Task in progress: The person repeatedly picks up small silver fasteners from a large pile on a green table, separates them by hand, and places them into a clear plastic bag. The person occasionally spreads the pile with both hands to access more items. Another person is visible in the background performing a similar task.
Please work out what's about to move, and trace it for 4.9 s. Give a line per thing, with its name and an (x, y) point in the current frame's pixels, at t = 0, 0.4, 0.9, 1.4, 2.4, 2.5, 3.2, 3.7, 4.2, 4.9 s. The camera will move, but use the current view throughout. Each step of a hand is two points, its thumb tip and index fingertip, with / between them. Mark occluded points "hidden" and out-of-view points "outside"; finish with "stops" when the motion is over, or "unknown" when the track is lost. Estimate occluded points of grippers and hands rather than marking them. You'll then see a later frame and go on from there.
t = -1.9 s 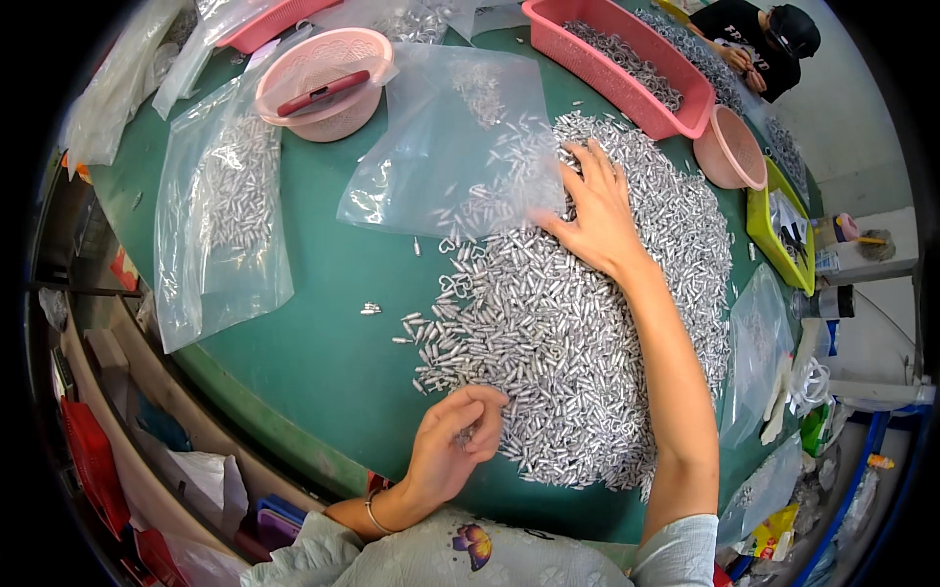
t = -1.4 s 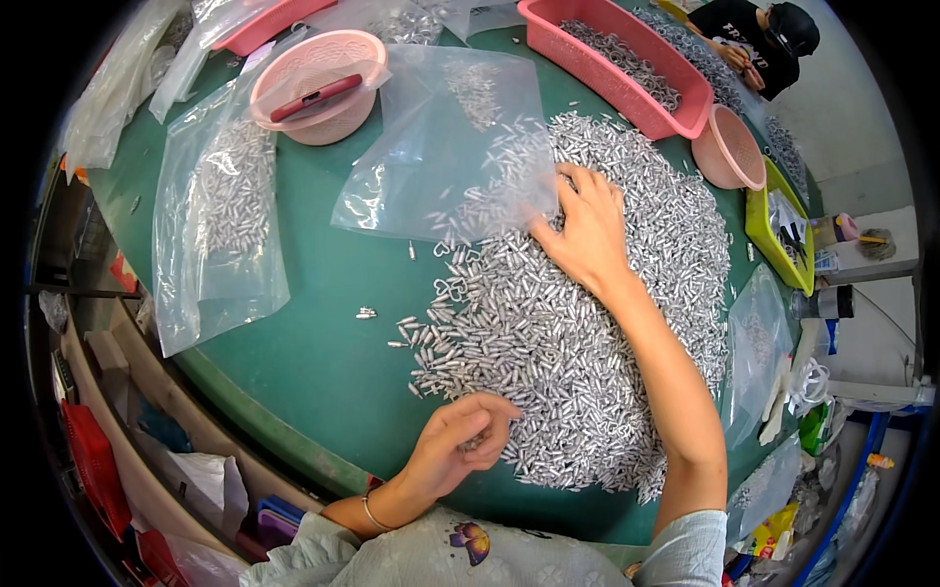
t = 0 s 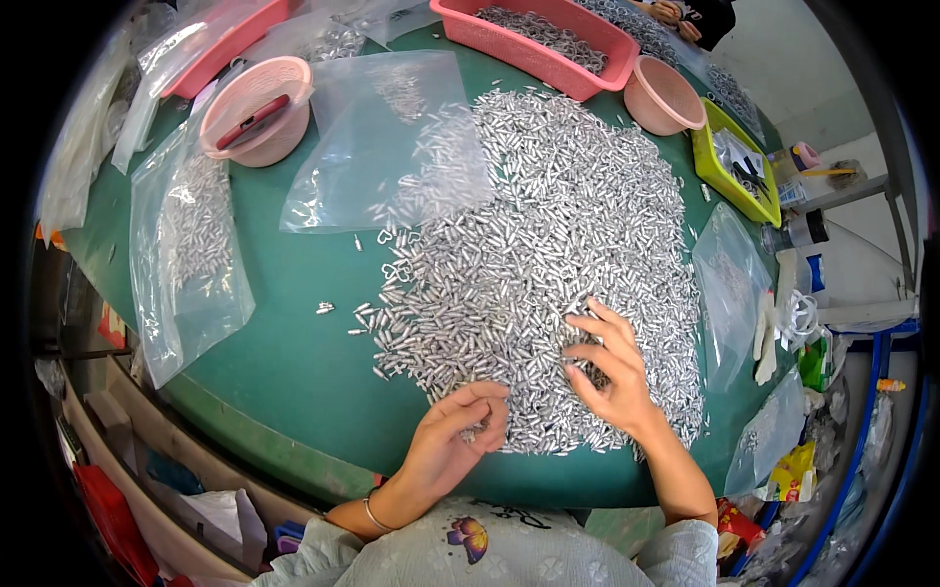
handful of small silver fasteners: (473, 430) (485, 440) (507, 440) (505, 429) (517, 436) (519, 439) (549, 466) (591, 461) (607, 452) hidden
left hand: (482, 405)/(506, 390) (497, 416)/(521, 404) (515, 419)/(540, 406) (507, 403)/(530, 384) (527, 446)/(548, 410) (530, 448)/(550, 412) (543, 437)/(577, 412) (586, 485)/(622, 407) (589, 476)/(620, 408) (531, 417)/(541, 357)
right hand: (577, 360)/(575, 351) (556, 329)/(557, 290) (562, 325)/(568, 306) (567, 364)/(572, 337) (592, 364)/(597, 349) (601, 361)/(604, 354) (625, 464)/(613, 421) (643, 435)/(620, 393) (628, 432)/(620, 426) (755, 451)/(763, 442)

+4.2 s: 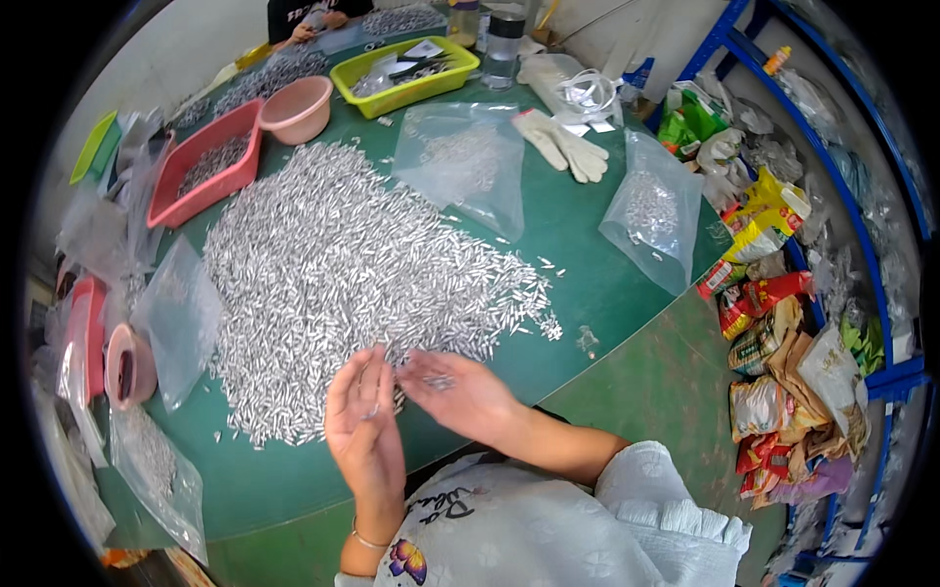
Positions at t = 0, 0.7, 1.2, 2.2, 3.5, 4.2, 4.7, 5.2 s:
handful of small silver fasteners: hidden hidden hidden hidden (410, 454) (387, 458) (397, 453) (404, 436)
left hand: (385, 418)/(350, 351) (337, 406)/(318, 362) (300, 368)/(275, 334) (403, 424)/(434, 415) (399, 442)/(416, 433) (374, 449)/(378, 429) (386, 441)/(391, 424) (395, 429)/(400, 414)
right hand: (438, 351)/(423, 354) (662, 232)/(667, 216) (453, 335)/(439, 320) (415, 394)/(402, 383) (410, 393)/(398, 382) (396, 417)/(381, 401) (638, 236)/(647, 223) (637, 267)/(640, 253)

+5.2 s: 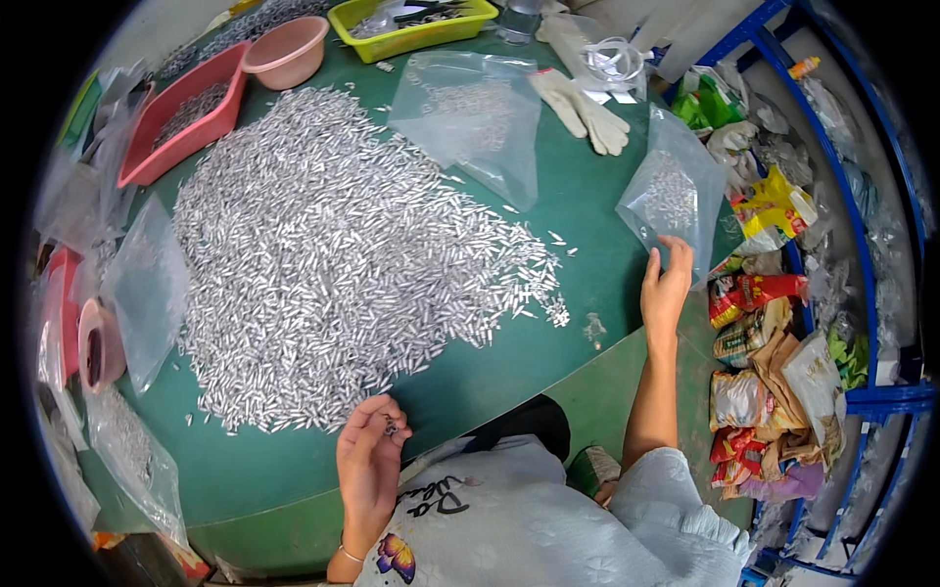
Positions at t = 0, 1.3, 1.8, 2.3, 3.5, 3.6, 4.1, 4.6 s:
handful of small silver fasteners: (391, 426) (371, 426) (365, 424) (362, 420) (378, 417) (369, 411) (385, 420) (374, 425)
left hand: (380, 418)/(386, 400) (356, 410)/(370, 384) (346, 411)/(366, 380) (337, 407)/(365, 369) (360, 399)/(382, 371) (354, 389)/(374, 361) (376, 408)/(391, 376) (358, 408)/(384, 381)
right hand: (653, 253)/(657, 238) (426, 378)/(403, 334) (376, 320)/(358, 292) (379, 310)/(366, 298) (376, 313)/(374, 307) (381, 348)/(377, 340) (383, 299)/(377, 289) (366, 344)/(357, 332)

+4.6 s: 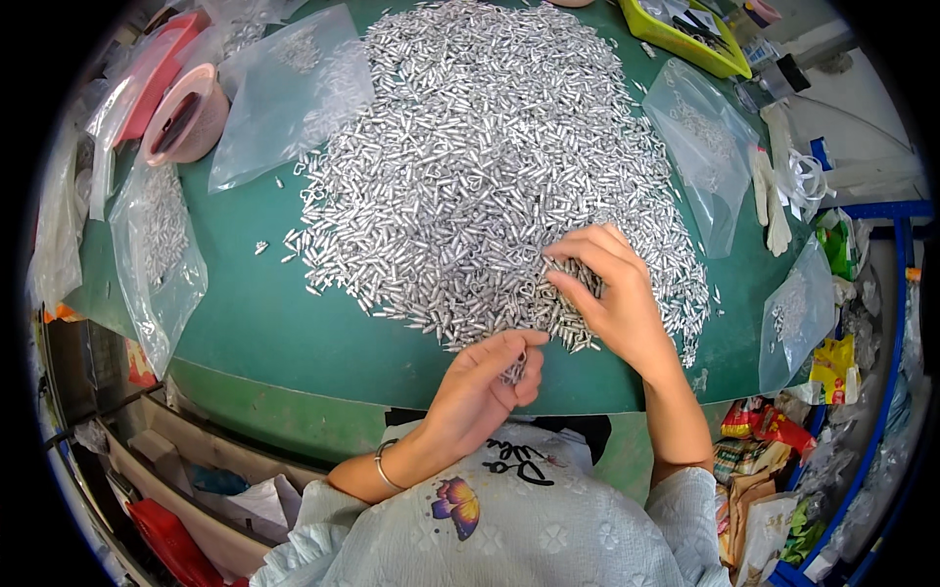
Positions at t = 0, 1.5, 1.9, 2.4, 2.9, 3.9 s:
handful of small silver fasteners: (514, 370) (506, 390) (503, 389) (506, 382) (498, 389) (477, 372)
left hand: (510, 346)/(547, 332) (517, 355)/(545, 355) (522, 364)/(545, 352) (515, 350)/(545, 342) (518, 363)/(542, 349) (473, 333)/(502, 328)
right hand: (550, 288)/(550, 272) (563, 309)/(567, 294) (562, 297)/(566, 285) (566, 317)/(573, 309) (545, 286)/(548, 268) (501, 337)/(498, 323)

